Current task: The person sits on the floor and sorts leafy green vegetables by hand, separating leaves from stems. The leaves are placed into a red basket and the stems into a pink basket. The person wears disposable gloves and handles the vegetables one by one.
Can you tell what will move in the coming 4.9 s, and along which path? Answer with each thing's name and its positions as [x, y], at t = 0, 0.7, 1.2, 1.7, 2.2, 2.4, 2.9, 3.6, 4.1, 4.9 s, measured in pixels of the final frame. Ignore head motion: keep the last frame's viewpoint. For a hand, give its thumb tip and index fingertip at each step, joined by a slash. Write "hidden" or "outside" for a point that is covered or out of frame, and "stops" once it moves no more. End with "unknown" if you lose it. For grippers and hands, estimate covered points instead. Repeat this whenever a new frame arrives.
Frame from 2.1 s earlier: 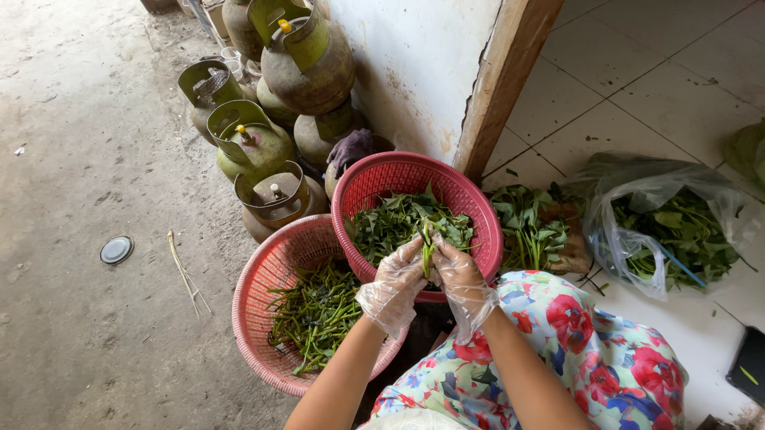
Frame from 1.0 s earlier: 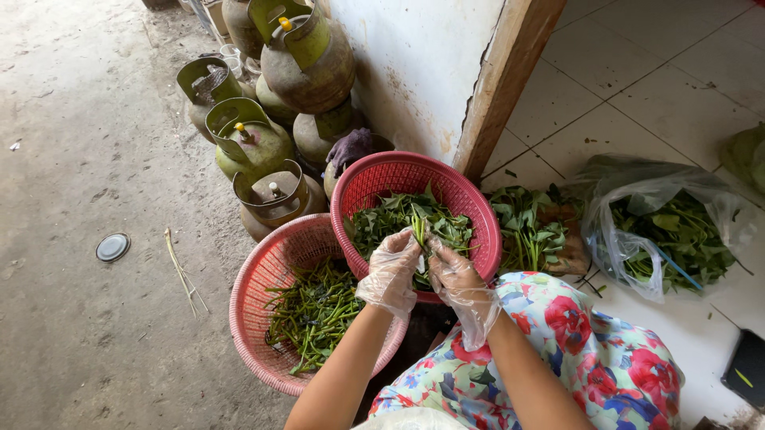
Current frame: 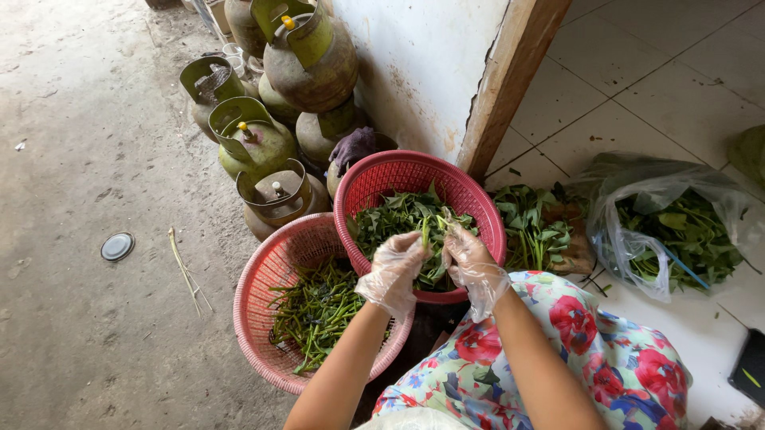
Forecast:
small knife: [443, 228] [451, 241] [509, 230] [644, 239] [648, 231] [655, 222] [532, 235] [401, 246] [409, 247] [397, 268]
leafy water spinach sprig: hidden hidden hidden [533, 239] [551, 189] [587, 145] [537, 255] [404, 262] [386, 265] [392, 258]
left hand: [423, 246]/[421, 236] [415, 231]/[418, 241] [466, 225]/[466, 224] [539, 254]/[530, 252] [557, 195]/[556, 201] [575, 188]/[574, 179] [481, 293]/[501, 273] [391, 313]/[401, 299] [379, 298]/[382, 280] [396, 286]/[384, 267]
right hand: [448, 240]/[441, 226] [446, 245]/[448, 249] [523, 247]/[512, 242] [654, 250]/[644, 251] [660, 245]/[649, 246] [665, 238]/[651, 233] [555, 264]/[533, 260] [407, 258]/[407, 260] [423, 258]/[413, 262] [412, 290]/[402, 266]

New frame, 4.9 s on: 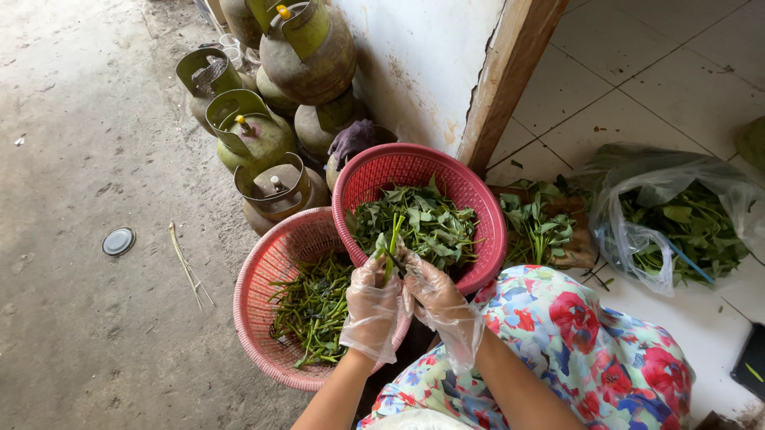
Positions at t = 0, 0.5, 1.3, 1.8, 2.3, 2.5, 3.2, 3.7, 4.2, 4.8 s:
small knife: [396, 258] [401, 257] [417, 253] [427, 238] [416, 252] [423, 245] [417, 255] [429, 242] [432, 243] [441, 227]
leafy water spinach sprig: [391, 248] [397, 244] [410, 252] [411, 249] [414, 247] [415, 248] [413, 252] [421, 255] [411, 250] [430, 250]
left hand: [395, 276]/[383, 258] [402, 274]/[398, 261] [406, 279]/[414, 255] [404, 267]/[409, 269] [409, 262]/[416, 259] [414, 265]/[418, 259] [410, 261]/[418, 263] [417, 264]/[426, 266] [411, 252]/[414, 249] [424, 261]/[431, 256]
right hand: [411, 280]/[401, 257] [410, 277]/[404, 256] [419, 264]/[413, 245] [437, 257]/[429, 240] [424, 273]/[419, 247] [426, 266]/[422, 242] [426, 276]/[418, 251] [437, 264]/[430, 249] [442, 266]/[435, 248] [445, 236]/[434, 230]

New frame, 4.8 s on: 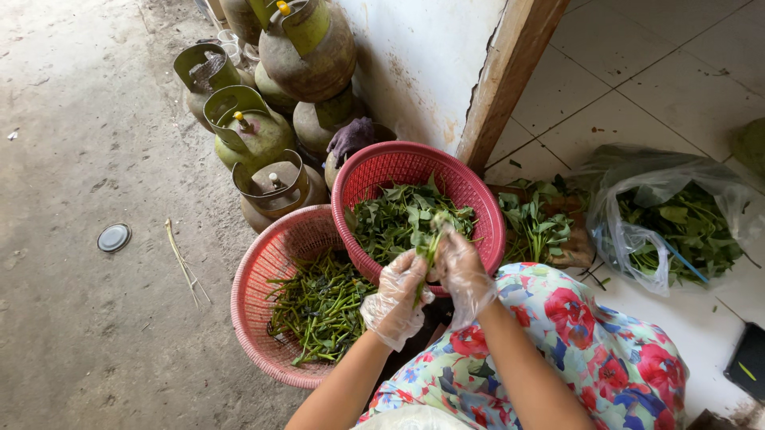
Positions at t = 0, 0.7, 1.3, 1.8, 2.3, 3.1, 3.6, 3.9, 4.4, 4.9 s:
small knife: [439, 227] [427, 239] [426, 218] [427, 211] [423, 212] [423, 212] [431, 212] [441, 204] [435, 215] [434, 215]
leafy water spinach sprig: [428, 250] [422, 242] [423, 227] [420, 213] [418, 212] [419, 216] [430, 226] [441, 229] [431, 215] [431, 218]
left hand: [422, 260]/[429, 256] [419, 255]/[417, 230] [422, 240]/[421, 216] [416, 221]/[416, 207] [420, 230]/[420, 207] [415, 227]/[416, 211] [430, 236]/[429, 214] [439, 242]/[434, 219] [431, 230]/[426, 212] [434, 234]/[430, 212]
right hand: [443, 236]/[431, 230] [431, 265]/[423, 241] [432, 235]/[426, 218] [432, 230]/[425, 217] [428, 235]/[421, 218] [433, 236]/[423, 221] [435, 238]/[428, 217] [454, 216]/[443, 223] [440, 234]/[431, 220] [435, 236]/[430, 217]

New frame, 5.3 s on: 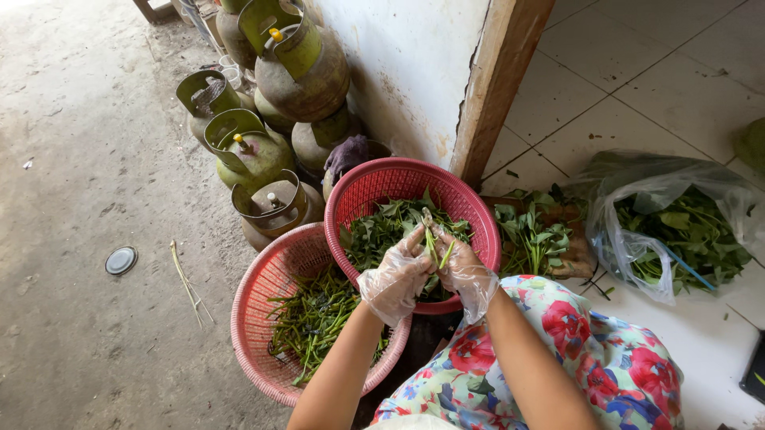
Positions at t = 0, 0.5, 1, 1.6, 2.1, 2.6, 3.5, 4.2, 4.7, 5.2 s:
small knife: [429, 222] [420, 230] [426, 229] [436, 229] [466, 240] [536, 230] [617, 231] [621, 226] [517, 257] [494, 253]
leafy water spinach sprig: [429, 242] [415, 223] [420, 226] [427, 226] hidden hidden hidden hidden hidden hidden
leafy water spinach sprig: hidden hidden hidden hidden hidden hidden [551, 231] [584, 214] [525, 203] [528, 239]
left hand: [431, 259]/[429, 225] [412, 239]/[413, 228] [419, 241]/[423, 233] [415, 234]/[412, 234] [410, 214]/[413, 202] [387, 209]/[383, 208] [528, 280]/[528, 272] [560, 196]/[559, 195] [494, 266]/[498, 250] [417, 262]/[405, 260]
right hand: [437, 242]/[428, 229] [428, 250]/[419, 234] [429, 246]/[422, 231] [444, 241]/[436, 246] [470, 247]/[465, 244] [548, 251]/[540, 243] [622, 248]/[614, 241] [625, 246]/[620, 236] [533, 269]/[516, 260] [509, 264]/[492, 259]

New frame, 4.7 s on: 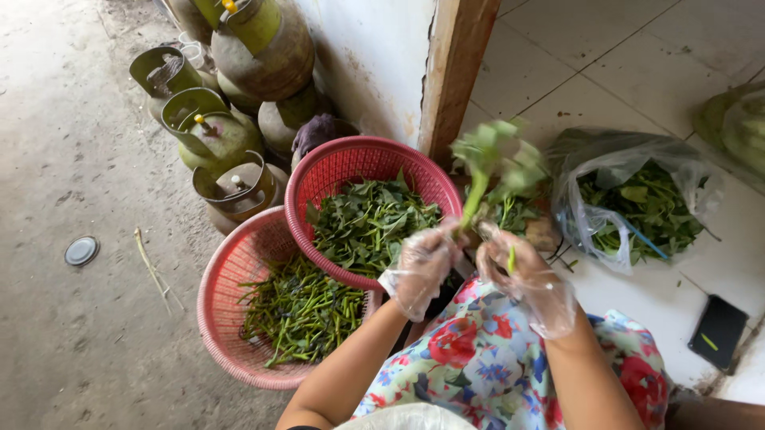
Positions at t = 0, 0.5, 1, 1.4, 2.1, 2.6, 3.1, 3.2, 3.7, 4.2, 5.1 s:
small knife: [480, 231] [458, 228] [460, 225] [442, 227] [423, 230] [403, 218] [407, 226] [407, 225] [409, 221] [414, 221] [430, 223]
leafy water spinach sprig: [485, 174] [487, 212] [491, 215] [467, 211] [401, 234] [393, 249] stops
thin green stem piece: hidden hidden hidden hidden [379, 206] [390, 207] [392, 206] [391, 206] [397, 208] [405, 215] hidden
left hand: [458, 240]/[462, 225] [386, 239]/[374, 237] [351, 245]/[366, 238] [380, 219]/[359, 223] [383, 216]/[378, 213] [379, 203]/[377, 196] [380, 204]/[383, 194] [381, 204]/[383, 196] [392, 213]/[394, 211] [398, 219]/[401, 216] [367, 231]/[360, 238]
right hand: [495, 243]/[480, 234] [473, 238]/[457, 233] [474, 234]/[457, 234] [450, 229]/[437, 232] [425, 239]/[422, 232] [414, 256]/[407, 218] [419, 250]/[409, 220] [420, 250]/[410, 219] [420, 249]/[413, 215] [419, 244]/[411, 217] [441, 229]/[436, 235]

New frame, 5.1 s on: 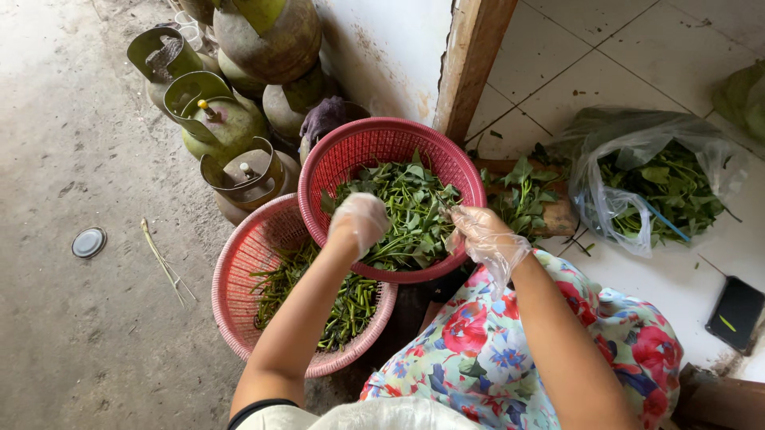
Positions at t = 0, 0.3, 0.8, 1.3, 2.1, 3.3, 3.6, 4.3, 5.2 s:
small knife: [445, 211] [450, 218] [439, 206] [439, 217] [398, 219] [398, 217] [398, 209] [407, 204] [394, 202]
leafy water spinach sprig: [410, 233] [409, 229] [398, 170] [433, 192] [413, 201] [393, 210] [408, 206] [379, 212] [390, 198]
left hand: [381, 220]/[374, 228] [384, 245]/[383, 242] [389, 187]/[385, 186] [404, 226]/[403, 210] [387, 231]/[387, 222] [356, 200]/[373, 212] [375, 210]/[389, 216] [379, 220]/[381, 221] [391, 218]/[388, 200]
right hand: [456, 217]/[450, 224] [459, 223]/[451, 219] [456, 224]/[443, 204] [438, 220]/[439, 234] [398, 209]/[398, 218] [414, 213]/[409, 231] [412, 215]/[413, 231] [414, 202]/[407, 217] [400, 221]/[392, 203]

